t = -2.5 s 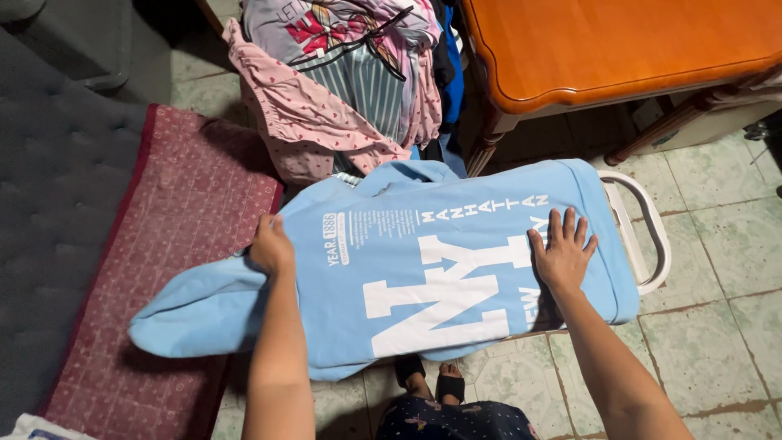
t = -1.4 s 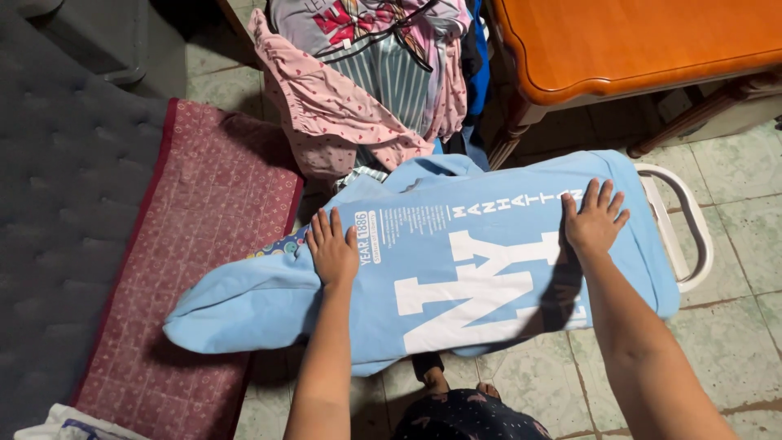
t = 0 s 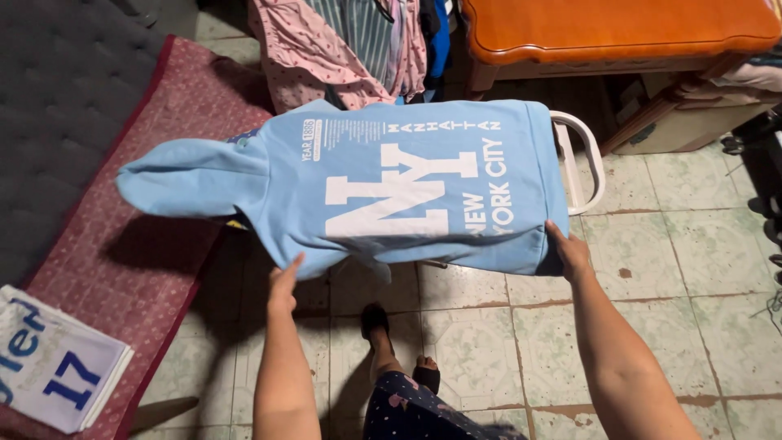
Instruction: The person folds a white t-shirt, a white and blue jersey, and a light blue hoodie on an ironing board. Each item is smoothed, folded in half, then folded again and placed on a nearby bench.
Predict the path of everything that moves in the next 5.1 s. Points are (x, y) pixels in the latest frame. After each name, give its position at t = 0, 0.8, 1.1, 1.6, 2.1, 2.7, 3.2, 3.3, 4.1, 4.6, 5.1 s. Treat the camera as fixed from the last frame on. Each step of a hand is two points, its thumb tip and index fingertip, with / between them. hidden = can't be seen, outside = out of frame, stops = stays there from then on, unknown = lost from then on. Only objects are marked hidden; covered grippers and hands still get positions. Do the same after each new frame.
light blue hoodie: (373, 186) (383, 190) (381, 194) (387, 191) (374, 177) (375, 168) (371, 174) (370, 174) (367, 171) (371, 171) (372, 164)
left hand: (304, 256)/(295, 260) (335, 312)/(334, 312) (342, 314)/(341, 312) (333, 329)/(331, 322) (276, 190)/(298, 178) (314, 100)/(325, 95) (306, 126)/(327, 127) (307, 125)/(321, 132) (281, 188)/(271, 188) (350, 198)/(357, 195) (308, 172)/(342, 179)
right hand: (545, 226)/(547, 234) (562, 261)/(560, 260) (568, 257)/(560, 257) (581, 239)/(572, 243) (589, 184)/(578, 193) (573, 162)/(555, 168) (534, 167)/(543, 168) (518, 167)/(530, 165) (400, 192)/(402, 192) (427, 143)/(431, 129) outside

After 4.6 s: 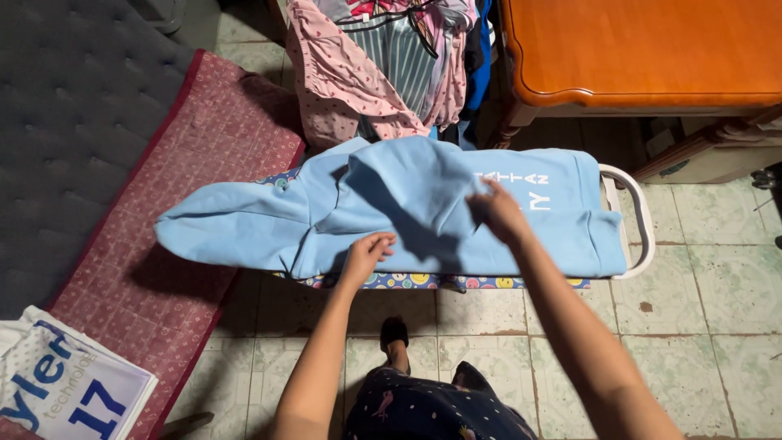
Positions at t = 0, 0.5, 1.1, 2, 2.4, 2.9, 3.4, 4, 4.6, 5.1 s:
light blue hoodie: (409, 215) (417, 216) (420, 214) (412, 210) (405, 212) (410, 210) (413, 202) (413, 198) (413, 198) (418, 186)
left hand: (386, 242)/(393, 238) (342, 209)/(375, 215) (341, 219)/(347, 223) (305, 246)/(292, 239) (293, 239)/(289, 237) (314, 239)/(308, 220) (316, 231)/(318, 216) (366, 217)/(381, 204) (390, 215)/(374, 193) (319, 212)/(313, 197)
right hand: (473, 194)/(476, 178) (628, 72)/(626, 41) (611, 215)/(623, 200) (505, 248)/(517, 222) (508, 252)/(501, 224) (544, 254)/(546, 225) (574, 258)/(575, 226) (513, 225)/(512, 205) (510, 215)/(531, 196) (562, 215)/(583, 200)

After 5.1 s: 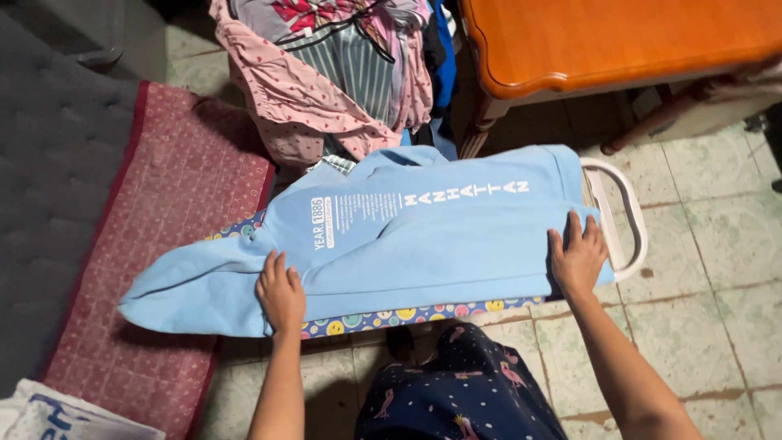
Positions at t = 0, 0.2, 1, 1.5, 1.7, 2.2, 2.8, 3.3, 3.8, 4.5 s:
light blue hoodie: (389, 242) (389, 236) (393, 240) (392, 233) (392, 230) (386, 259) (383, 260) (377, 272) (384, 272) (380, 287)
left hand: (292, 269)/(282, 253) (278, 253)/(273, 239) (309, 174)/(292, 185) (288, 167)/(284, 170) (281, 161)/(282, 165) (269, 191)/(272, 189) (308, 163)/(294, 164) (298, 275)/(292, 268) (301, 263)/(303, 259) (328, 250)/(336, 246)
right hand: (552, 232)/(574, 213) (563, 222)/(576, 207) (496, 150)/(505, 153) (512, 149)/(525, 131) (536, 138)/(546, 128) (585, 187)/(583, 178) (581, 215)/(577, 209) (598, 257)/(589, 251) (570, 254)/(562, 241) (442, 281)/(420, 272)

